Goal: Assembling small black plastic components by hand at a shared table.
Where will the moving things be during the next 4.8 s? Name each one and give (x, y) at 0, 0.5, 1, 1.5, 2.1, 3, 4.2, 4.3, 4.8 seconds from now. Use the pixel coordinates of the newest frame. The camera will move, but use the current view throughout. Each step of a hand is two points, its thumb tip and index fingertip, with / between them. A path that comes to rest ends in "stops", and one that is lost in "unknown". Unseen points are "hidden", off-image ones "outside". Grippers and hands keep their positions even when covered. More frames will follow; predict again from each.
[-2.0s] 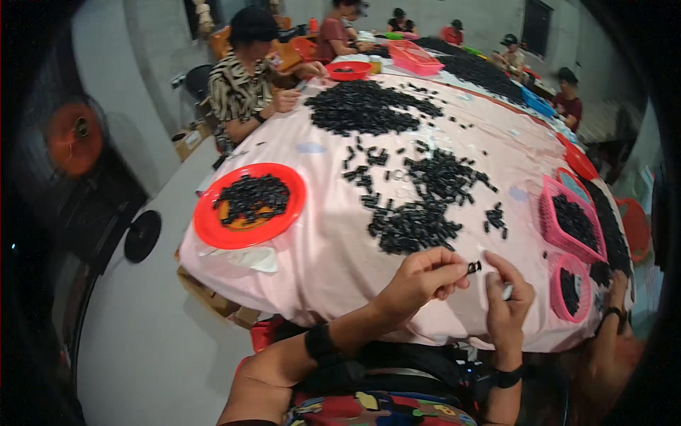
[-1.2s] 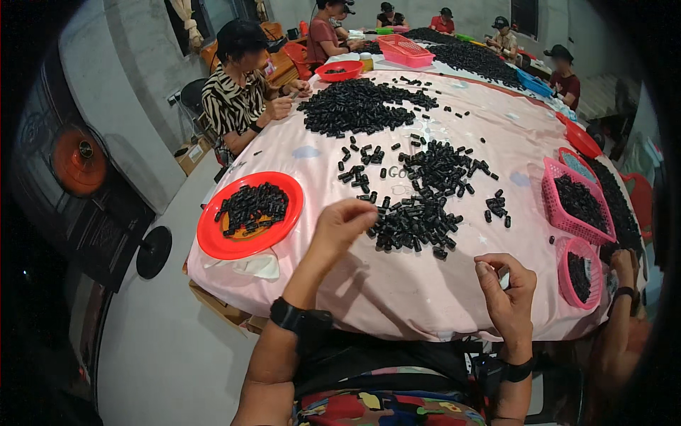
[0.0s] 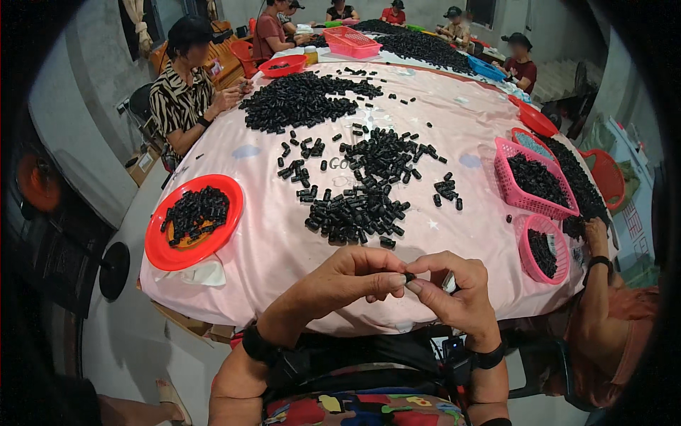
small metal trimming blade: (448, 282) (458, 284) (462, 282) (458, 284) (432, 281) hidden (437, 288) (442, 290) (450, 288)
left hand: (401, 283)/(410, 279) (402, 286)/(414, 278) (400, 274)/(416, 269) (400, 275)/(416, 269) (405, 283)/(419, 272) (405, 283)/(416, 272) (405, 277)/(416, 267) (402, 273)/(415, 261) (400, 265)/(413, 265)
right hand: (414, 286)/(412, 267) (420, 288)/(419, 272) (422, 284)/(423, 268) (414, 292)/(431, 269) (395, 306)/(437, 283) unknown

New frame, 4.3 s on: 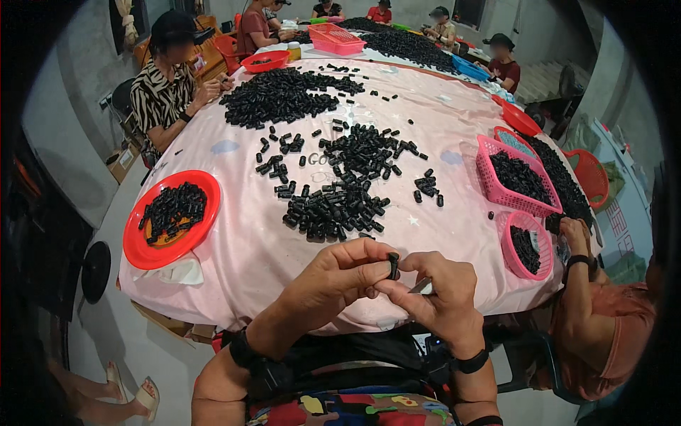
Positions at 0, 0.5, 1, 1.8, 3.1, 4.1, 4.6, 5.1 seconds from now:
small metal trimming blade: (424, 286) (432, 285) (436, 284) (415, 273) (411, 274) (413, 271) (411, 274) (439, 278)
right hand: (384, 291)/(410, 273) (399, 284)/(399, 260) (393, 291)/(397, 256) (379, 298)/(415, 273) (379, 296)/(422, 279) (380, 296)/(425, 277) (379, 293)/(422, 278) (397, 277)/(415, 260)

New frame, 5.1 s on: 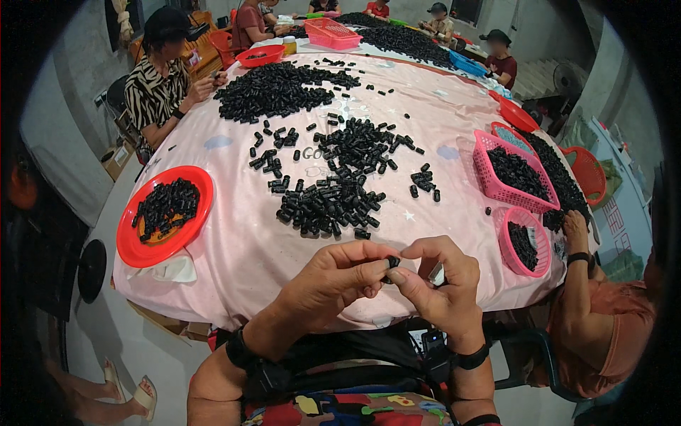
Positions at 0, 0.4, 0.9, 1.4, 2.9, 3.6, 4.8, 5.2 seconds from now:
small black plastic piece: (390, 267) (390, 270) (391, 255) (386, 255) (394, 267) (394, 267) (384, 255) (385, 258)
small metal trimming blade: (436, 275) (433, 276) (439, 275) (422, 298) (412, 268) (411, 269) (417, 282) (426, 281)
right hand: (393, 273)/(412, 256) (401, 271)/(399, 256) (400, 270)/(407, 251) (399, 281)/(397, 253) (376, 291)/(415, 266) (376, 293)/(417, 268) (395, 279)/(400, 253) (398, 276)/(400, 252)

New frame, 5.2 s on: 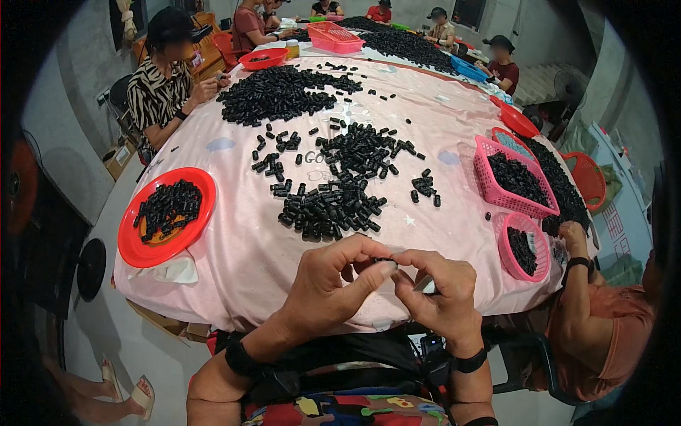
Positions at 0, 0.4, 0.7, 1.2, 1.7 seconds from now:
small black plastic piece: (386, 262) (392, 264) (396, 264) stops
small metal trimming blade: (426, 285) (429, 284) (438, 280) stops
right hand: (398, 280)/(401, 256) (402, 278)/(404, 256) (407, 277)/(406, 255) (402, 275)/(406, 252) (406, 266)/(402, 252)

